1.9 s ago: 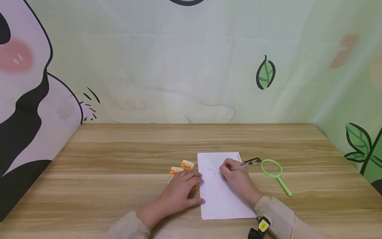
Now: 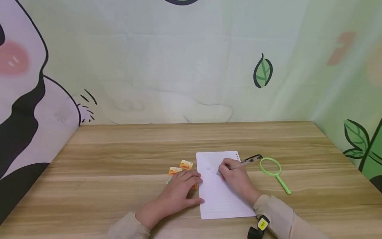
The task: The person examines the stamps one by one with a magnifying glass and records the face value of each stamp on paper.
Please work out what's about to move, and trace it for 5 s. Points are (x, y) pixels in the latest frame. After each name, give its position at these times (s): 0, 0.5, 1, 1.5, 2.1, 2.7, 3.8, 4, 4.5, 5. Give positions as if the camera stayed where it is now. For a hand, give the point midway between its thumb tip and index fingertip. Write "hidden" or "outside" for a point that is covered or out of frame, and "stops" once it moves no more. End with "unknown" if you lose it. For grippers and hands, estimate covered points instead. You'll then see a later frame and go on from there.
clear pen with black grip and clip: (240, 165) (240, 164) (239, 162) (238, 162) (241, 162) (250, 168) (255, 183) (261, 180) (265, 187) (263, 193)
right hand: (215, 166) (216, 165) (216, 165) (216, 165) (217, 163) (226, 162) (248, 153) (249, 152) (247, 155) (245, 165)

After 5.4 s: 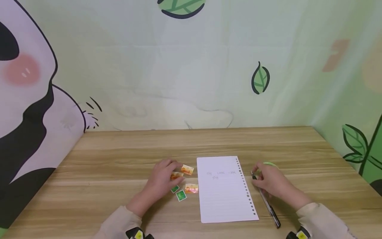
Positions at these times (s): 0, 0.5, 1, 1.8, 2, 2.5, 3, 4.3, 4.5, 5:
green magnifying glass: (272, 165) (272, 165) (272, 165) (271, 179) (271, 180) (272, 175) (268, 160) (210, 154) (204, 159) (195, 167)
right hand: (245, 172) (248, 171) (265, 171) (272, 183) (272, 183) (274, 179) (270, 164) (218, 157) (212, 161) (207, 168)

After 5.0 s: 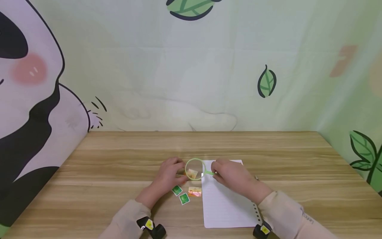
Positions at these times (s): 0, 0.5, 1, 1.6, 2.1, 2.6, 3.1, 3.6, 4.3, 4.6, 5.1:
green magnifying glass: (204, 172) (203, 175) (203, 176) (203, 175) (211, 168) (229, 162) (252, 161) (272, 171) (284, 186) (285, 188) (289, 181)
left hand: (186, 169) (185, 169) (186, 169) (186, 169) (188, 168) (192, 170) (204, 182) (207, 188) (204, 186) stops
right hand: (211, 171) (210, 173) (210, 173) (211, 173) (216, 168) (231, 164) (251, 165) (268, 176) (278, 188) (279, 189) (277, 183)

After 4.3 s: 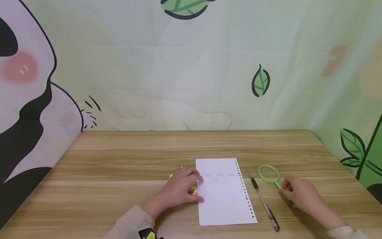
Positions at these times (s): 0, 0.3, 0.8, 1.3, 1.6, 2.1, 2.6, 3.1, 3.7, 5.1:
clear pen with black grip and clip: (264, 202) (264, 202) (264, 202) (264, 202) (264, 202) (264, 202) (264, 200) (265, 195) (262, 189) (269, 171)
right hand: (272, 186) (273, 187) (271, 180) (256, 180) (250, 183) (245, 184) (246, 183) (251, 179) (253, 178) (238, 163)

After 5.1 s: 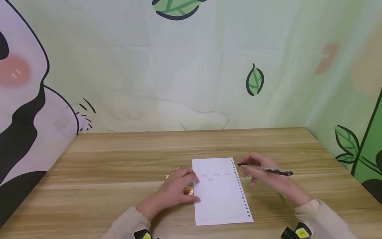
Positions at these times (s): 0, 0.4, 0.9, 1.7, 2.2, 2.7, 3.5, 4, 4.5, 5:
clear pen with black grip and clip: (264, 169) (250, 167) (242, 174) (243, 174) stops
right hand: (234, 162) (221, 163) (213, 170) (217, 172) (218, 172) (219, 173) (220, 173) stops

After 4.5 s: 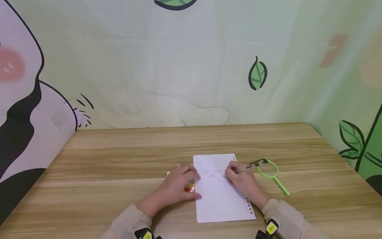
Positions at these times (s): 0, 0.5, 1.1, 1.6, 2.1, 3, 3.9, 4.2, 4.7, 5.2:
right hand: (222, 169) (223, 168) (224, 168) (225, 168) (225, 167) (226, 167) (226, 167) (227, 167) (227, 165) (226, 162)

